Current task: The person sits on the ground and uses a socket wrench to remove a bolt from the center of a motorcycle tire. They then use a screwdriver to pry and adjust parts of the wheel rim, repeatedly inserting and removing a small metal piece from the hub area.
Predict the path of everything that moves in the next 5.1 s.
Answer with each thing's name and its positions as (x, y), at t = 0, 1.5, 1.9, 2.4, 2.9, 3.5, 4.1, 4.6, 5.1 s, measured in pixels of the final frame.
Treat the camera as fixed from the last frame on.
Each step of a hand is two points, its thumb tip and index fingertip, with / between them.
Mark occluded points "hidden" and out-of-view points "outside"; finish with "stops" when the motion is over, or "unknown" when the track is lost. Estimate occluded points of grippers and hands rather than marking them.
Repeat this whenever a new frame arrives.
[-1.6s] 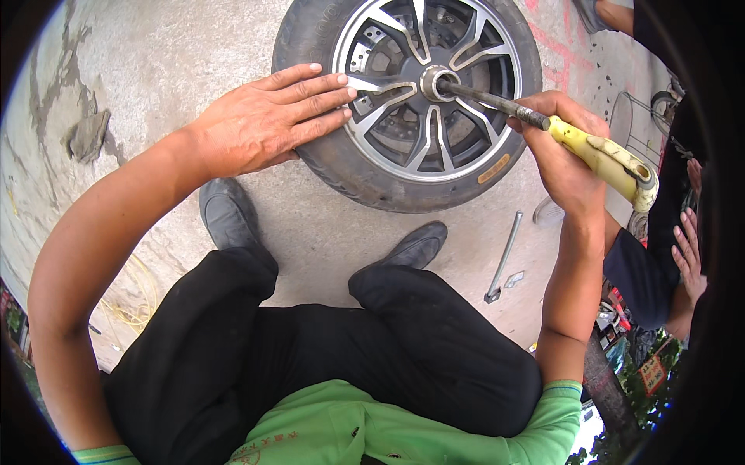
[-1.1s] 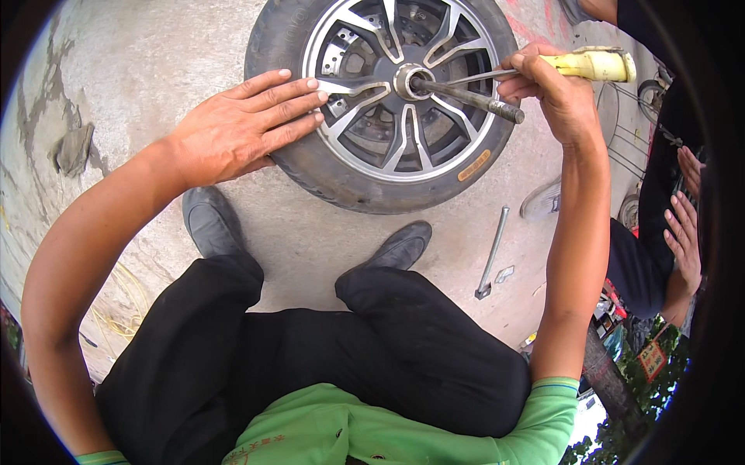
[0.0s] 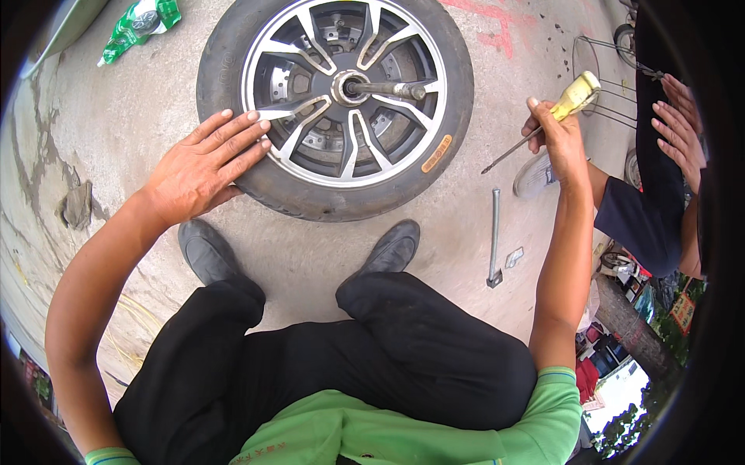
yellow-handled screwdriver: (549, 120) (464, 200) stops
left hand: (228, 194)/(269, 143) (210, 190)/(244, 129) (225, 96)/(199, 53) (234, 95)/(210, 52) (237, 95)/(215, 56) (173, 99)/(163, 86) (159, 149)/(164, 117) (156, 153)/(161, 120) (155, 154)/(163, 119)
right hand: (532, 98)/(533, 123) (473, 162)/(492, 174) (456, 99)/(468, 112) (450, 100)/(464, 122) (452, 101)/(467, 124) (455, 100)/(470, 121) (483, 108)/(484, 117) (483, 118)/(477, 113) (479, 114)/(475, 113)

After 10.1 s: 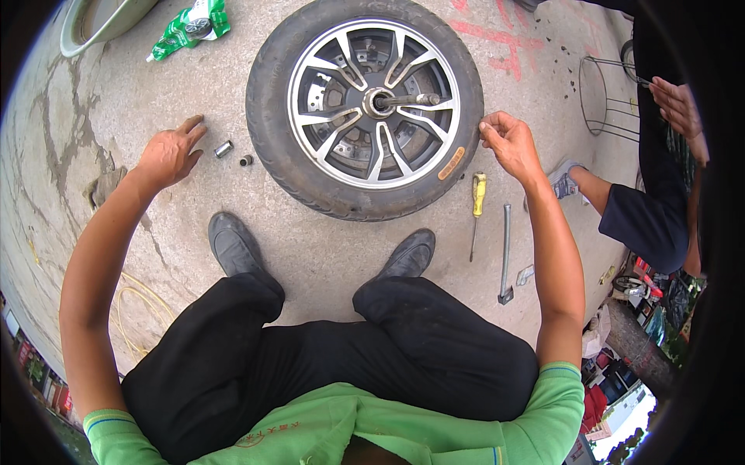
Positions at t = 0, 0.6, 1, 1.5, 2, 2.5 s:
steel axle rod: (410, 100) (410, 100) (399, 103) (396, 103) (436, 96) (441, 95)

